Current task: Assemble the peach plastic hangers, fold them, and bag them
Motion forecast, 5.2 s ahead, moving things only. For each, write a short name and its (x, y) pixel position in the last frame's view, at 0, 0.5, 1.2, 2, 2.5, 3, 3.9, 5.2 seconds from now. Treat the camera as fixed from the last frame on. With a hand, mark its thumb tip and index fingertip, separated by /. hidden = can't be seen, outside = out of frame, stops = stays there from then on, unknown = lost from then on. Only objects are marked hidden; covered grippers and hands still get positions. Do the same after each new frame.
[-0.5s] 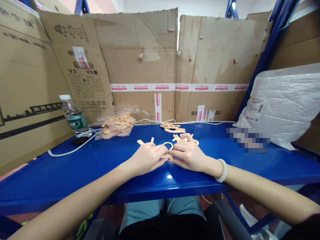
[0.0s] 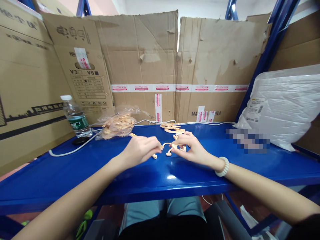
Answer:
peach plastic hanger arm: (145, 142) (149, 149) (150, 143) stops
peach plastic hanger hook: (175, 147) (169, 147) (168, 139) stops
peach folding plastic hanger: (174, 130) (174, 130) (174, 130) (174, 130) (174, 130) (174, 130) (171, 129) (159, 158)
left hand: (160, 150)/(159, 150) (148, 154)/(154, 157) (158, 156)/(158, 156) (155, 153)/(158, 150) (167, 147)/(170, 149) (158, 135)/(163, 125) (159, 133)/(159, 124) (168, 151)/(171, 152)
right hand: (171, 151)/(170, 150) (167, 157)/(164, 154) (181, 138)/(177, 132) (191, 147)/(186, 142) (179, 141)/(178, 142) unknown

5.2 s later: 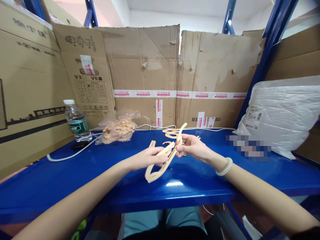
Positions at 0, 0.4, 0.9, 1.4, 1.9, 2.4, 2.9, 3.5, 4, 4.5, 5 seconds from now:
peach folding plastic hanger: (160, 165) (159, 165) (158, 172) (159, 172) (162, 166) (164, 166) (161, 157) (159, 156) (161, 151) (155, 143) (148, 142)
small peach hanger clip: (181, 133) (188, 140) (186, 150) (195, 147) (193, 142) (192, 143) (192, 143) (192, 144) (192, 144) hidden hidden
peach plastic hanger arm: hidden hidden hidden hidden hidden hidden hidden hidden (176, 144) (182, 145) (185, 140)
left hand: (169, 158)/(172, 159) (171, 150)/(171, 156) (168, 156)/(169, 164) (172, 156)/(171, 166) (167, 143)/(172, 150) (168, 146)/(172, 150) (163, 143)/(167, 142) (158, 140)/(165, 143) (165, 145)/(165, 146) (162, 140)/(161, 148) (150, 137)/(151, 142)
right hand: (176, 149)/(177, 144) (176, 155)/(179, 152) (174, 157)/(172, 159) (181, 147)/(179, 150) (201, 144)/(197, 143) (197, 147)/(193, 143) (177, 157)/(169, 144) (165, 169)/(165, 170) (168, 160)/(167, 159) (175, 152)/(173, 154) (178, 145)/(174, 145)

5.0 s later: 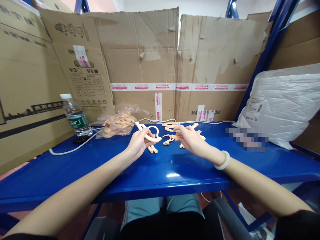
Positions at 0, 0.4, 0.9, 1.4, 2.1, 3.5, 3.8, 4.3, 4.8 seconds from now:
peach folding plastic hanger: (148, 135) (148, 135) (150, 136) (157, 137) (163, 143) (159, 150) (154, 149) (153, 145) (157, 143)
peach plastic hanger arm: (184, 132) (180, 139) (178, 140) (182, 140) stops
small peach hanger clip: hidden hidden hidden hidden hidden (171, 140) (180, 124) (193, 135) (196, 136)
peach plastic hanger hook: hidden hidden hidden hidden (169, 150) (159, 157) (157, 152) (160, 143) (163, 139)
left hand: (150, 129)/(151, 134) (149, 131)/(150, 135) (150, 131)/(151, 136) (155, 134)/(158, 134) (164, 140)/(166, 144) (159, 143)/(161, 145) (162, 137)/(161, 142) (156, 133)/(155, 135) (157, 132)/(155, 134)
right hand: (177, 137)/(174, 137) (179, 142)/(177, 145) (179, 146)/(175, 147) (181, 142)/(172, 137) (176, 145)/(168, 138) (169, 143)/(173, 150) (181, 125)/(180, 132) (202, 135)/(196, 136) (169, 158)/(162, 149)

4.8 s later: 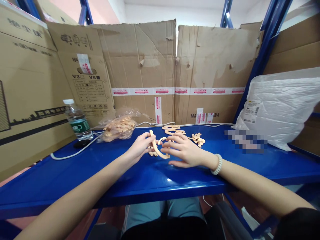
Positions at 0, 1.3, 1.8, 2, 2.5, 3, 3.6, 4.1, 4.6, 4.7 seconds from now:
peach folding plastic hanger: (157, 147) (154, 145) (145, 140) (145, 148) (149, 144) stops
peach plastic hanger hook: (163, 142) (169, 153) (168, 145) stops
left hand: (157, 136)/(155, 137) (166, 154)/(164, 156) (146, 147)/(149, 149) (146, 153)/(152, 155) (155, 158)/(159, 148) (157, 154)/(159, 150) stops
right hand: (169, 161)/(162, 152) (167, 158)/(168, 157) (169, 147)/(167, 147) (168, 146)/(166, 146) (176, 136)/(172, 134) (186, 154)/(178, 145) (180, 152)/(179, 148) (186, 141)/(182, 134) (199, 143)/(191, 136) (201, 148)/(191, 140)

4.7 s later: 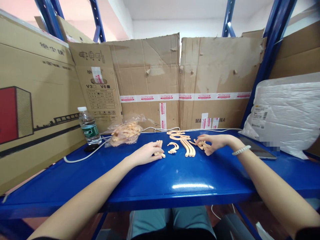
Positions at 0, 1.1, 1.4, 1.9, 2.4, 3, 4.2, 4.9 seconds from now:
peach folding plastic hanger: (179, 137) (178, 136) (179, 135) (185, 130) (177, 145) (172, 149) (168, 159) (164, 165)
small peach hanger clip: hidden hidden hidden hidden hidden hidden (187, 134) (192, 153)
left hand: (162, 157)/(165, 154) (161, 156)/(164, 155) (160, 156)/(164, 155) (160, 156)/(165, 152) (171, 147)/(172, 144) (171, 150)/(166, 145) unknown
right hand: (208, 154)/(196, 145) (187, 139)/(186, 138) (187, 135)/(187, 134) (190, 127)/(191, 125) (183, 136)/(181, 134) (182, 138)/(180, 143) (183, 149)/(185, 145) (180, 154)/(177, 156)

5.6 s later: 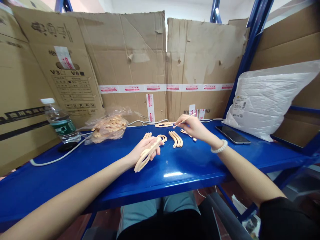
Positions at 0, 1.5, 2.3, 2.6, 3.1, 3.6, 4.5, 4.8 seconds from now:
peach folding plastic hanger: (147, 155) (156, 144) (150, 140) (148, 140) (148, 141) (148, 141) (153, 143) (154, 141)
small peach hanger clip: (184, 120) (187, 133) stops
peach plastic hanger arm: hidden (169, 136) (181, 130) (174, 130) (171, 140) (171, 139) hidden hidden
left hand: (160, 139)/(163, 145) (156, 138)/(160, 141) (149, 133)/(154, 141) (148, 133)/(152, 140) (147, 133)/(153, 140) (148, 133)/(152, 140) (157, 141)/(158, 138) (155, 140)/(158, 137)
right hand: (178, 125)/(176, 128) (162, 151)/(161, 150) (170, 137)/(167, 137) (174, 134)/(172, 138) (171, 146)/(169, 147) (172, 146)/(170, 146) (165, 151)/(159, 148) (164, 143)/(158, 141)

